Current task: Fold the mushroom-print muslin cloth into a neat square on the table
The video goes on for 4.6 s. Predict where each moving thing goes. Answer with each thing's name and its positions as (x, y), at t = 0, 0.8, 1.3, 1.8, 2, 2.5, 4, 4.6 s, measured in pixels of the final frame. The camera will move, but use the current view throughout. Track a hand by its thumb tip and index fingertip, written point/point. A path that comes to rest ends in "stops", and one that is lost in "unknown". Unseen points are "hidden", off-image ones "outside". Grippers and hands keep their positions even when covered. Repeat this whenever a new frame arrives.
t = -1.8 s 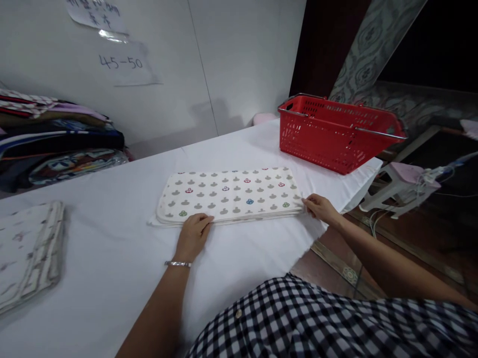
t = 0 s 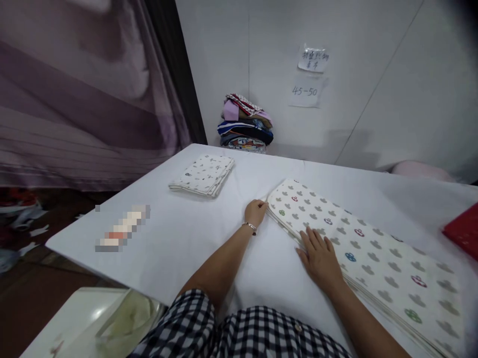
mushroom-print muslin cloth: (348, 239) (349, 238) (349, 239) (334, 229) (332, 228) (330, 231) (289, 203) (289, 201)
left hand: (266, 203)/(267, 207) (270, 202)/(262, 200) (271, 200)/(265, 197) (263, 192)/(258, 190) (263, 192)/(256, 186) (318, 243)/(320, 236) (315, 245)/(307, 234) (314, 239)/(306, 228)
right hand: (300, 249)/(301, 232) (301, 250)/(300, 232) (300, 249)/(300, 233) (302, 255)/(297, 237) (342, 272)/(336, 252) (427, 299)/(445, 297) (270, 181)/(272, 182) (267, 184)/(268, 186)

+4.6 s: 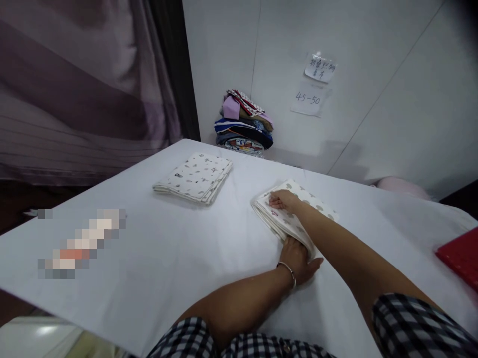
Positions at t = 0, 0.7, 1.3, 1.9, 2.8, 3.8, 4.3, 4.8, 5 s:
mushroom-print muslin cloth: (294, 215) (291, 214) (290, 213) (304, 224) (317, 240) (331, 242) (333, 246) (329, 248) (328, 246)
left hand: (323, 262)/(311, 247) (320, 262)/(315, 250) (320, 266)/(315, 248) (340, 277)/(335, 272) (288, 221)/(277, 216) (291, 229)/(287, 232) (299, 235)/(293, 232) (300, 239)/(295, 240) (302, 242)/(298, 244)
right hand: (270, 194)/(270, 197) (291, 200)/(291, 192) (310, 209)/(313, 199) (336, 241)/(347, 229) unknown

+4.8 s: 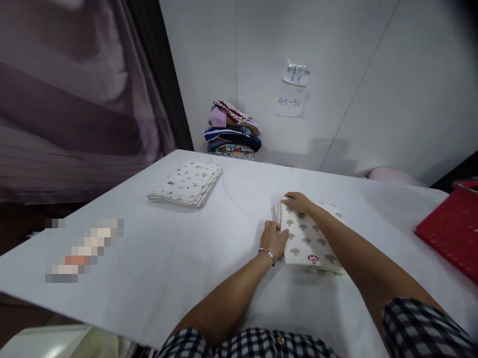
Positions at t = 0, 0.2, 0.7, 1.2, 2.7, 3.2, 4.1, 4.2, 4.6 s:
mushroom-print muslin cloth: (311, 236) (310, 235) (311, 233) (318, 232) (317, 229) (316, 229) (318, 230) stops
left hand: (285, 231)/(281, 231) (286, 233)/(283, 235) (283, 233)/(281, 239) (282, 232)/(280, 239) (298, 258)/(302, 247) (296, 254)/(301, 246) (292, 263)/(307, 248) (297, 266)/(309, 246) (291, 255)/(309, 241)
right hand: (282, 201)/(282, 200) (281, 201)/(281, 201) (278, 201)/(279, 201) (276, 218)/(277, 206) (361, 269)/(359, 249) (362, 270)/(356, 249) (357, 248)/(355, 238) (358, 245)/(355, 235) (360, 237)/(358, 226)

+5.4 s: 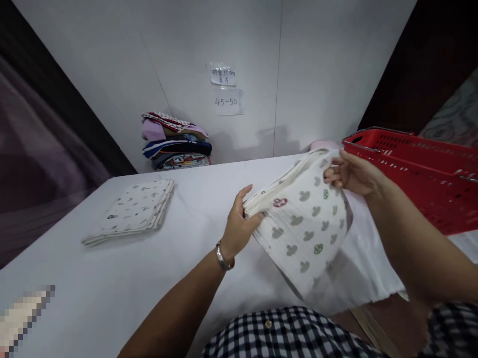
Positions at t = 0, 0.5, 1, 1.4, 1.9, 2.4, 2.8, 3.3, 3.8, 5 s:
mushroom-print muslin cloth: (302, 221) (267, 227) (264, 216) (253, 205) (252, 205) (252, 209) (252, 210) (252, 209) (270, 203) (271, 199)
left hand: (261, 214)/(250, 188) (239, 217)/(225, 209) (237, 199)/(224, 189) (235, 212)/(230, 204) (242, 230)/(246, 222) (242, 237)/(248, 230) (246, 238)/(247, 232) (231, 228)/(229, 223) (244, 233)/(244, 230) (251, 217)/(251, 216)
right hand: (335, 155)/(324, 165) (279, 207)/(277, 200) (287, 206)/(290, 198) (285, 205)/(284, 200) (287, 214)/(281, 204) (284, 221)/(275, 212) (281, 224)/(274, 220) (260, 235)/(247, 228) (307, 208)/(300, 200) (300, 218)/(299, 209)

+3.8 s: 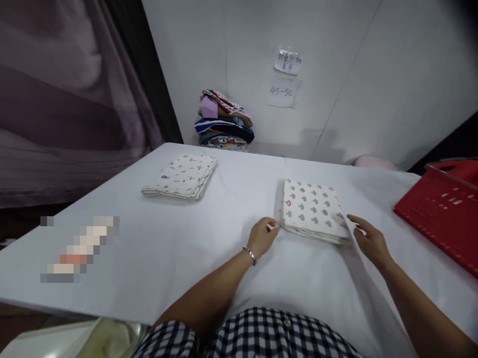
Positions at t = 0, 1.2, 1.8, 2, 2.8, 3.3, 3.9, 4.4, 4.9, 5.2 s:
left hand: (279, 230)/(279, 227) (288, 217)/(289, 216) (291, 226)/(290, 215) (286, 222)/(289, 216) (283, 223)/(289, 217) (278, 221)/(284, 218) (286, 222)/(282, 222) (285, 201)/(281, 206) (288, 193)/(282, 199) (284, 195)/(281, 200)
right hand: (355, 228)/(348, 217) (344, 236)/(344, 226) (346, 236)/(343, 226) (348, 236)/(343, 227) (346, 237)/(343, 226) (345, 238)/(342, 230) (346, 240)/(340, 231) (332, 216)/(336, 215) (332, 201)/(333, 209) (332, 200)/(332, 207)

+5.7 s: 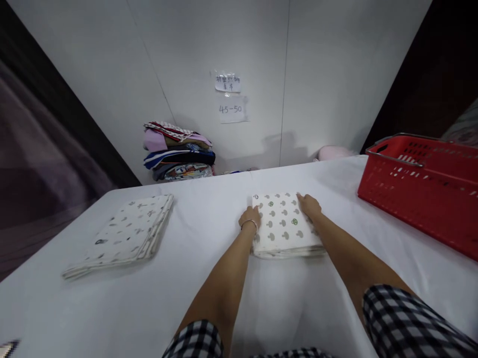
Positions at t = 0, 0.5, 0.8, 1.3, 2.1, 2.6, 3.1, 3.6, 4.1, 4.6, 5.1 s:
mushroom-print muslin cloth: (284, 223) (284, 222) (288, 235) (299, 239) (292, 244) (286, 247) stops
right hand: (298, 193)/(302, 200) (299, 204)/(304, 206) (307, 229)/(310, 220) (290, 232)/(287, 218) (286, 253)/(279, 236) (267, 276)/(258, 264) (271, 265)/(262, 261) (275, 268)/(261, 257) (275, 271)/(264, 268) (277, 278)/(265, 269) (279, 276)/(266, 260)

